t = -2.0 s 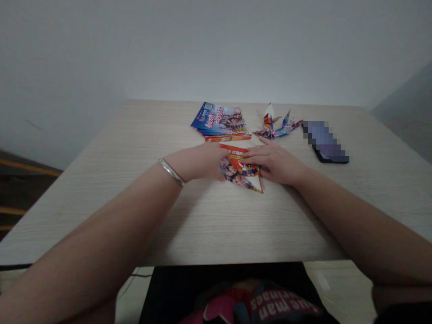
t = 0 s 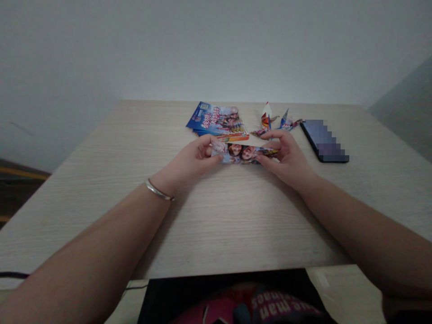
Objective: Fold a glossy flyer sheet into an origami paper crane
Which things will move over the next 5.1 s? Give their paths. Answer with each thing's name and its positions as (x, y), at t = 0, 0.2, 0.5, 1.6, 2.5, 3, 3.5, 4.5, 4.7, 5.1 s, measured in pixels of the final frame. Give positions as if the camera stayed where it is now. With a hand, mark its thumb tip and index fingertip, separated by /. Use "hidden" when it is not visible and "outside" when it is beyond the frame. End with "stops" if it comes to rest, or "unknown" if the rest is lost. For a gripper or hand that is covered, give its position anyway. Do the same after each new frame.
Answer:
partly folded glossy flyer sheet: (242, 154) (238, 155) (235, 158) (234, 155) (239, 158) (238, 157) (235, 159) (232, 169) stops
left hand: (226, 157)/(223, 152) (230, 170)/(226, 150) (230, 168)/(228, 153) (232, 173)/(235, 177) (237, 177)/(243, 172) (233, 175)/(239, 162) (233, 175)/(235, 158) (231, 179)/(236, 153) (231, 182)/(235, 159) (232, 183)/(233, 158)
right hand: (257, 157)/(259, 143) (254, 163)/(250, 158) (250, 169)/(244, 165) (252, 166)/(241, 167) (250, 154)/(248, 141) (247, 155)/(254, 144) (245, 162)/(248, 155) (247, 169)/(241, 171) stops

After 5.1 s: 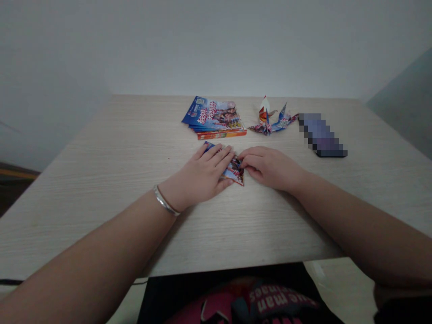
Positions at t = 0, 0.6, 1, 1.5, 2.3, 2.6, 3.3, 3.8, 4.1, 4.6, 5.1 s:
partly folded glossy flyer sheet: (232, 167) (236, 165) (238, 155) (231, 156) (235, 178) (242, 180) (237, 179) (239, 179) (236, 177) (251, 150) (247, 153)
left hand: (232, 181)/(233, 155) (239, 171)/(231, 157) (241, 160)/(233, 148) (234, 161)/(227, 159) (240, 149)/(238, 145) (240, 150)/(241, 144) (238, 146)/(238, 145) (235, 144)/(234, 141) (232, 141)/(231, 140) (232, 146)/(229, 143) (236, 155)/(241, 153)
right hand: (247, 168)/(241, 171) (248, 173)/(238, 161) (243, 162)/(243, 160) (239, 156)/(242, 154) (237, 154)/(245, 155) (239, 154)/(241, 150) (240, 154)/(242, 154) (238, 155)/(242, 160) (238, 155)/(240, 158) (257, 140)/(256, 136) (252, 151)/(247, 151)

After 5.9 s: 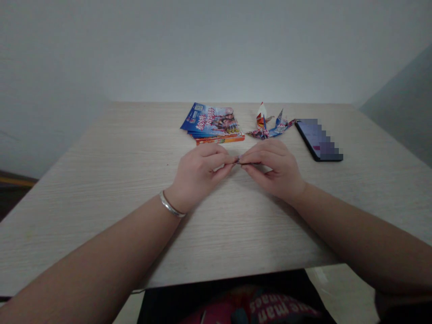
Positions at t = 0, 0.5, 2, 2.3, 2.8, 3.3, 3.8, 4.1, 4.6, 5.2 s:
partly folded glossy flyer sheet: (240, 162) (237, 160) (236, 157) (236, 157) (236, 159) (237, 157) (236, 150) (234, 157) (231, 163) (235, 157)
left hand: (233, 163)/(234, 163) (229, 163)/(231, 162) (234, 163)/(230, 168) (233, 162)/(228, 168) (229, 161)/(227, 165) (226, 159)/(225, 164) (224, 154)/(222, 155) (223, 162)/(224, 165) (231, 183)/(231, 147) (230, 169)/(240, 142)
right hand: (243, 165)/(241, 167) (245, 166)/(243, 168) (242, 163)/(240, 165) (242, 163)/(241, 164) (245, 160)/(243, 162) (252, 157)/(248, 159) (254, 156)/(255, 138) (257, 149)/(258, 146) (251, 157)/(247, 154) (249, 163)/(247, 160)

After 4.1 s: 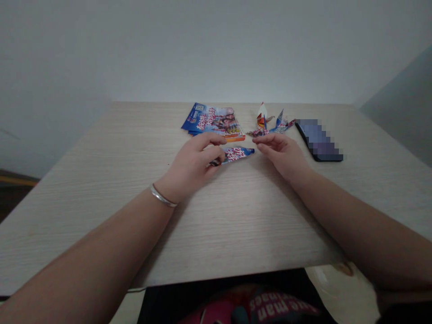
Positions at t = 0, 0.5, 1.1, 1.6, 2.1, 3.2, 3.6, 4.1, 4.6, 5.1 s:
left hand: (221, 160)/(221, 163) (229, 182)/(229, 146) (228, 167)/(237, 140) (218, 169)/(224, 167) (227, 170)/(231, 168) (229, 167)/(231, 161) (228, 168)/(230, 159) (233, 175)/(231, 163) (234, 174)/(232, 168) (235, 164)/(234, 145)
right hand: (254, 148)/(255, 145) (249, 155)/(245, 152) (246, 161)/(245, 158) (247, 173)/(245, 171) (247, 178)/(241, 171) (249, 165)/(243, 164) (248, 174)/(242, 176) (243, 168)/(241, 170) (241, 175)/(242, 180) (243, 163)/(241, 165)

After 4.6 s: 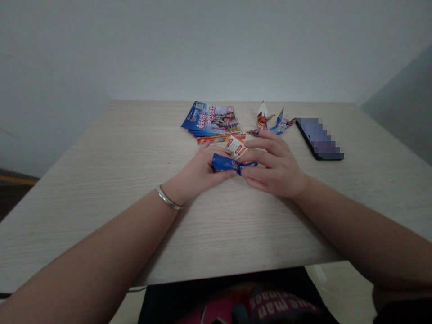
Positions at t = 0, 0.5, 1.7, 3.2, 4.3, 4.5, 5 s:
partly folded glossy flyer sheet: (235, 157) (234, 150) (234, 153) (239, 148) (238, 151) stops
left hand: (236, 173)/(234, 167) (238, 163)/(236, 144) (237, 165)/(242, 147) (236, 156)/(240, 153) (231, 158)/(240, 149) (230, 157)/(240, 150) (230, 157)/(237, 149)
right hand: (243, 174)/(244, 179) (246, 162)/(244, 165) (242, 157)/(239, 160) (240, 153)/(239, 157) (248, 151)/(252, 140) (250, 150)/(249, 141) (248, 151)/(248, 148)

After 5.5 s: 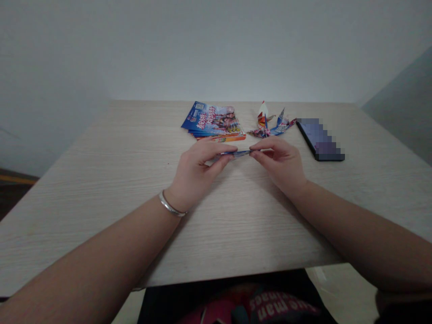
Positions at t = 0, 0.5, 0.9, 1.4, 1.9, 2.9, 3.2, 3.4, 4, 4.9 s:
partly folded glossy flyer sheet: (238, 154) (237, 155) (238, 155) (240, 156) (242, 155) (242, 159) (242, 161) (242, 164) (243, 162) (241, 159)
left hand: (231, 157)/(237, 152) (228, 156)/(238, 153) (228, 157)/(236, 152) (236, 160)/(239, 156) (237, 158)/(238, 157) (242, 163)/(233, 164) (241, 162)/(236, 162) (238, 162)/(235, 166) (239, 163)/(237, 163) (221, 147)/(225, 147)
right hand: (249, 154)/(249, 151) (249, 155)/(249, 154) (250, 154)/(248, 155) (251, 153)/(249, 155) (255, 153)/(253, 155) (248, 162)/(245, 165) (249, 160)/(246, 165) (243, 165)/(241, 168) (249, 161)/(250, 167) (256, 147)/(259, 150)

